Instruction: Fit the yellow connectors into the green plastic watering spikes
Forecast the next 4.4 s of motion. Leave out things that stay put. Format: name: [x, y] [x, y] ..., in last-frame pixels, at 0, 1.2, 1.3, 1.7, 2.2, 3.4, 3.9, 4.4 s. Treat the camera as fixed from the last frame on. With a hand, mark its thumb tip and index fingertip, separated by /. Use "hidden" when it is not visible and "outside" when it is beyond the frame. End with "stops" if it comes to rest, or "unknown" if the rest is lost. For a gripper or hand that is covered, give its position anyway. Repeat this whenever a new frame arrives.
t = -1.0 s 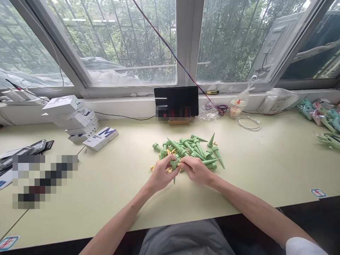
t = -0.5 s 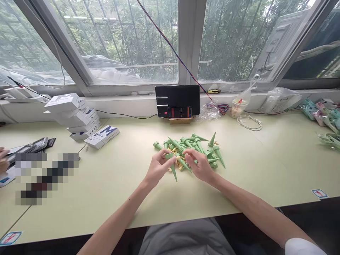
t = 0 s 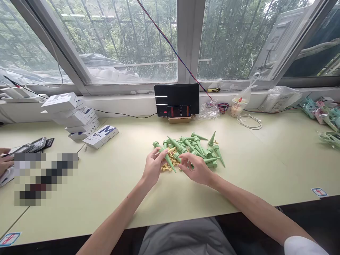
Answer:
green plastic watering spike: [167, 159] [185, 153] [186, 153] [215, 137] [230, 139] [222, 141] stops
small yellow connector: hidden hidden hidden [207, 132] [226, 138] [217, 142] stops
left hand: [168, 149]/[166, 153] [181, 161]/[183, 161] [179, 160]/[181, 163] [178, 159]/[179, 166] [183, 169]/[181, 176] stops
right hand: [180, 166]/[179, 160] [186, 152]/[185, 152] [187, 152]/[185, 153] [214, 136]/[214, 136] [228, 138]/[228, 139] [219, 142]/[224, 137] [216, 148]/[222, 153] [217, 151]/[223, 154]

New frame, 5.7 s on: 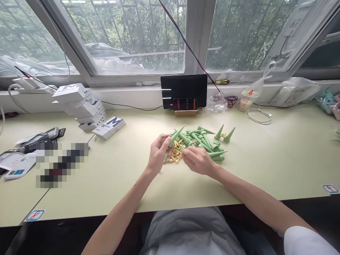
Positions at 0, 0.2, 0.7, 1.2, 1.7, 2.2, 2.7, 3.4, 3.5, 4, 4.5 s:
right hand: [185, 156]/[180, 155] [172, 171]/[171, 171] [163, 195]/[156, 178] [164, 184]/[165, 170] [172, 164]/[169, 163] [176, 156]/[173, 151] [176, 157]/[174, 149] [180, 152]/[176, 148] [181, 150]/[176, 147] [184, 148]/[181, 150] [185, 150]/[183, 150]

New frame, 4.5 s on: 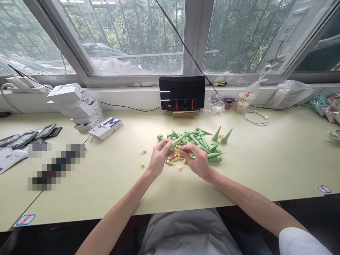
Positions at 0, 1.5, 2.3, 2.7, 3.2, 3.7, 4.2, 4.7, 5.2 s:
left hand: [173, 142]/[173, 146] [174, 142]/[176, 146] [171, 141]/[171, 145] [171, 141]/[171, 145] [171, 140]/[171, 144] [170, 140]/[169, 143] [177, 144]/[176, 149] [178, 146]/[180, 149] [179, 147]/[180, 148]
right hand: [182, 151]/[181, 152] [187, 150]/[185, 148] [169, 187]/[170, 185] [175, 175]/[173, 179] [180, 169]/[174, 173] [185, 152]/[180, 152] [187, 150]/[182, 150] [186, 149]/[186, 147] [185, 149]/[182, 146]

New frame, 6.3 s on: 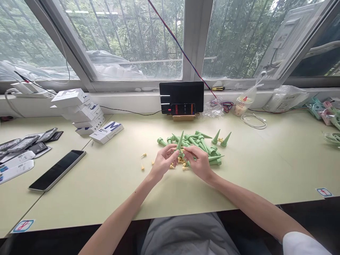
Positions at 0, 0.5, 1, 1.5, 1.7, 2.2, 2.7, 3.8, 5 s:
right hand: [185, 152]/[182, 151] [186, 150]/[185, 149] [186, 149]/[185, 156] [186, 150]/[185, 158] [185, 151]/[185, 158] [184, 152]/[183, 159] [183, 153]/[182, 157] [183, 153]/[181, 157] [183, 153]/[183, 159]

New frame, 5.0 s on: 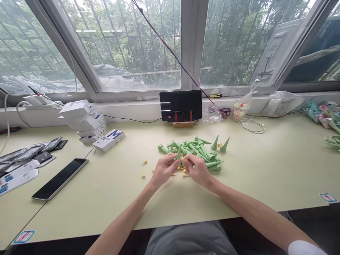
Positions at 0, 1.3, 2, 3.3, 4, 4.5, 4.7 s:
left hand: [181, 160]/[184, 158] [178, 156]/[176, 168] [178, 156]/[178, 167] [178, 155]/[180, 164] [178, 156]/[183, 162] [178, 157]/[183, 161] [179, 157]/[180, 167]
right hand: [184, 160]/[184, 166] [183, 161]/[187, 170] [183, 162]/[183, 167] [182, 161]/[184, 166] [184, 161]/[189, 170] stops

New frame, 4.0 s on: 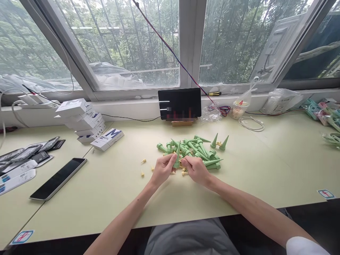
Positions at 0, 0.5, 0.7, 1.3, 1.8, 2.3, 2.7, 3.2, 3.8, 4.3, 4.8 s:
left hand: [177, 155]/[182, 160] [177, 156]/[182, 159] [178, 156]/[179, 166] [178, 155]/[178, 168] [179, 157]/[182, 162] [179, 158]/[182, 162] [180, 156]/[178, 166] [180, 155]/[179, 165] [181, 159]/[181, 154] [179, 157]/[181, 153] [179, 157]/[180, 158]
right hand: [183, 159]/[188, 169] [183, 159]/[187, 169] [182, 160]/[187, 169] [182, 162]/[184, 169] [183, 160]/[189, 169] [183, 156]/[188, 169] [182, 160]/[187, 170] [182, 163]/[182, 170] [182, 156]/[185, 157] [182, 156]/[185, 164] [182, 157]/[185, 167]

